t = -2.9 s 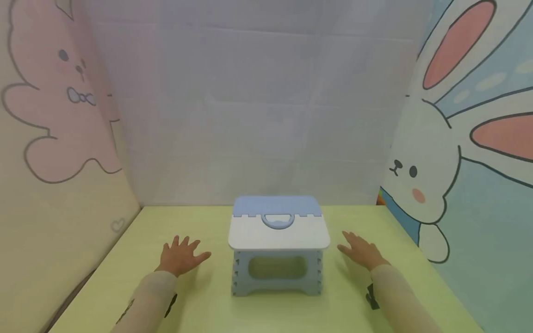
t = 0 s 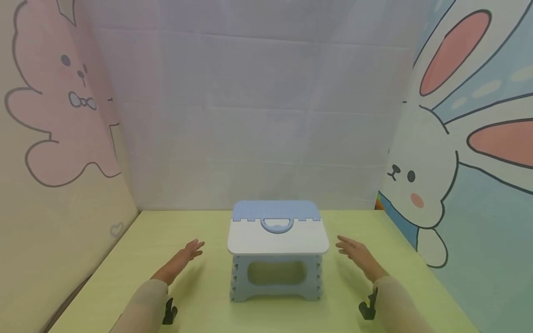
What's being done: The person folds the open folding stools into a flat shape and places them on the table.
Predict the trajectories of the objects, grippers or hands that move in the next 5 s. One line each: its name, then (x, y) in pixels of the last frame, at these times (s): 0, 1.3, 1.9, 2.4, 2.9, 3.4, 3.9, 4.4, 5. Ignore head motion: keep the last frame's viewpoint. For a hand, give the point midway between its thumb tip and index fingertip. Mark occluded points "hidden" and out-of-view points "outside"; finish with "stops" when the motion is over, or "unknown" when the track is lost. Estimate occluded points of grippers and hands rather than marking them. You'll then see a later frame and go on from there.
left hand: (199, 241) (211, 244) (220, 251) (228, 251) (234, 248) (240, 253) stops
right hand: (337, 241) (330, 241) (323, 240) (321, 243) (318, 244) (318, 244) stops

